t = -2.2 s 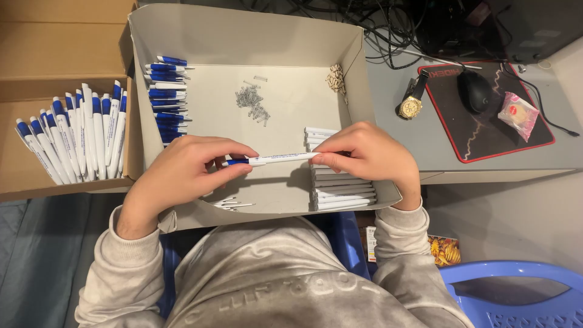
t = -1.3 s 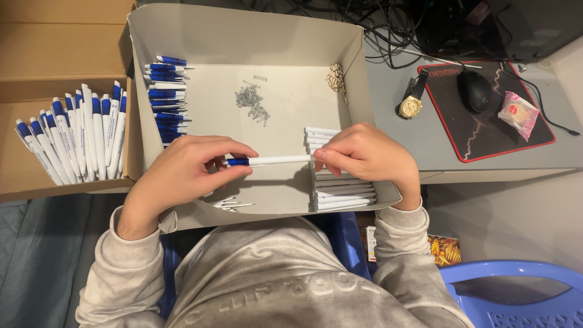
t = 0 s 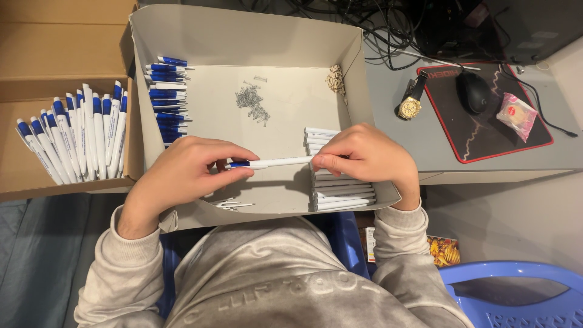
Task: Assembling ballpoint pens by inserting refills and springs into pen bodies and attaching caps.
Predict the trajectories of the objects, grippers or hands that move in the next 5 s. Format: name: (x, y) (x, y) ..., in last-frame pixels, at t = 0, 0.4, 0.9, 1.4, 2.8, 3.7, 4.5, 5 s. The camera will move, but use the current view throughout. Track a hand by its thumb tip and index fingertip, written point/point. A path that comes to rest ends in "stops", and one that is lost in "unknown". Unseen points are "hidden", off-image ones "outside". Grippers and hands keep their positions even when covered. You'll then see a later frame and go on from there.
left hand: (248, 171)/(257, 162) (248, 173)/(257, 163) (245, 166)/(257, 163) (244, 168)/(256, 166) (246, 171)/(256, 159) (247, 172)/(257, 155) (244, 164)/(258, 150) (244, 168)/(256, 148)
right hand: (314, 157)/(340, 175) (313, 155)/(339, 176) (314, 151)/(332, 168) (315, 156)/(313, 163) (314, 156)/(339, 174) (316, 152)/(322, 170) (318, 153)/(301, 143) (316, 156)/(301, 146)

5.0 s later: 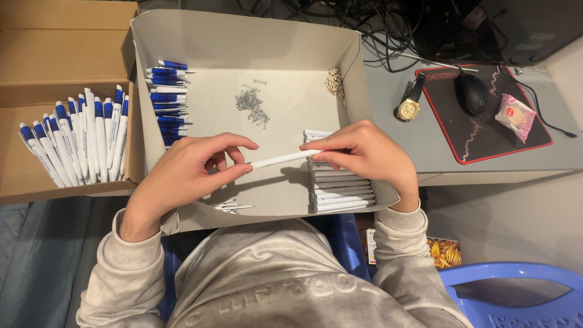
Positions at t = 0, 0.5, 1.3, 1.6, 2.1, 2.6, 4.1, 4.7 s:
white and blue ballpoint pen: (271, 161) (271, 164) (108, 70) (73, 94) (99, 130) (108, 129) stops
thin white ink refill: hidden hidden hidden hidden hidden hidden (226, 207) (244, 191)
left hand: (243, 169)/(256, 150) (244, 171)/(255, 151) (66, 43)/(76, 80) (48, 29)/(44, 37) (110, 86)/(93, 78) (118, 88)/(94, 75) (213, 207)/(211, 205) (241, 191)/(241, 188)
right hand: (315, 157)/(300, 147) (317, 159)/(302, 154) (314, 157)/(311, 161) stops

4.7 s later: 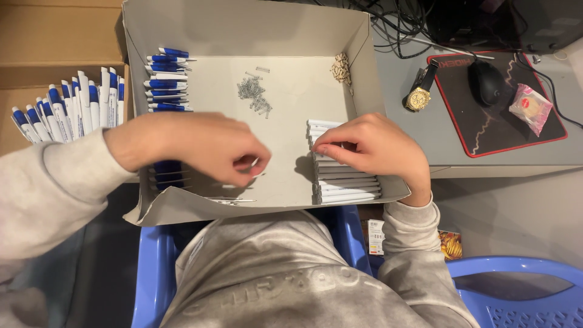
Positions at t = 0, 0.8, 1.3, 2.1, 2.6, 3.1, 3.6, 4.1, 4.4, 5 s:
thin white ink refill: (246, 180) (323, 125) (315, 130) (313, 130) stops
small metal spring: hidden hidden hidden hidden (267, 56) (261, 68) (260, 70) (260, 73) (264, 68) (288, 93)
left hand: (243, 181)/(243, 178) (319, 107)/(325, 103) (255, 62)/(255, 62) (255, 65)/(253, 70) (252, 48)/(258, 54) (250, 59)/(253, 64) (245, 61)/(255, 68) (248, 66)/(249, 67) (253, 66)/(251, 67) (250, 78)/(245, 91)
right hand: (321, 144)/(318, 153) (325, 142)/(347, 155) (323, 148)/(345, 158) (322, 148)/(351, 157) (322, 147)/(347, 158) (323, 147)/(346, 157) (323, 148)/(347, 156) (322, 147)/(347, 158) (323, 147)/(348, 157) (322, 145)/(353, 153)

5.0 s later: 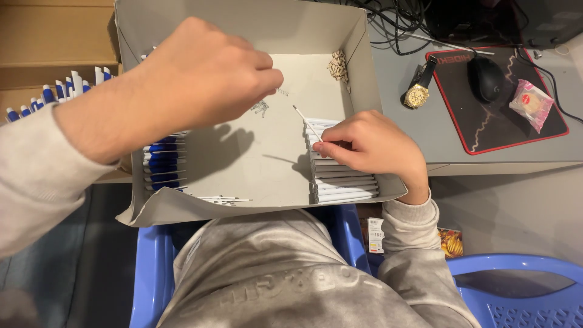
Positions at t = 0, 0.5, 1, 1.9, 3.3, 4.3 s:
thin white ink refill: (309, 125) (306, 127) (305, 127) (312, 142) (240, 94) (234, 35)
small metal spring: (282, 92) (286, 108) (283, 107) hidden (257, 97) (251, 35)
white pen barrel: hidden hidden (326, 122) (326, 122) (322, 108) (301, 56)
left hand: (244, 77)/(238, 90) (235, 90)/(240, 106) (229, 88)/(235, 106) (276, 121)/(269, 137) (248, 97)/(251, 94) (231, 30)/(234, 40)
right hand: (318, 144)/(350, 152) (318, 146)/(350, 154) (317, 146)/(350, 154) (317, 150)/(351, 154) (318, 111)/(323, 111) (299, 67)/(285, 66)

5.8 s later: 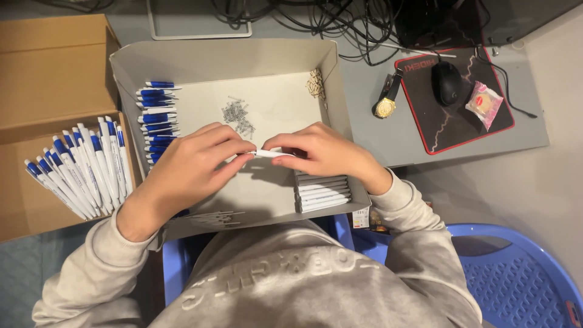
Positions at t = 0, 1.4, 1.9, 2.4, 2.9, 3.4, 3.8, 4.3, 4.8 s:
white pen barrel: (277, 155) (255, 150) (243, 145) (244, 148) (243, 149) (243, 152) (248, 155) (250, 159) (256, 164)
left hand: (248, 152)/(251, 152) (245, 150)/(247, 147) (247, 159)/(249, 153) (249, 160)/(254, 157) (250, 162)/(251, 160) (250, 163)/(251, 162) (253, 164)/(251, 167) (253, 166)/(251, 167) (256, 168)/(262, 162)
right hand: (276, 159)/(265, 152) (312, 75)/(312, 83) (324, 79)/(318, 85) (327, 82)/(320, 91) (328, 82)/(319, 91) (321, 82)/(319, 94) (313, 85)/(316, 89) (302, 82)/(305, 89) outside

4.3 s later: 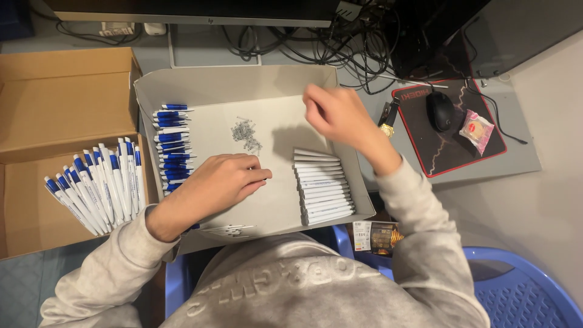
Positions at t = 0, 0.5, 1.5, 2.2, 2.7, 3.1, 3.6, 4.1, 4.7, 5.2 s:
right hand: (309, 107)/(312, 113) outside (365, 245)/(386, 241) (274, 168)/(267, 170) stops

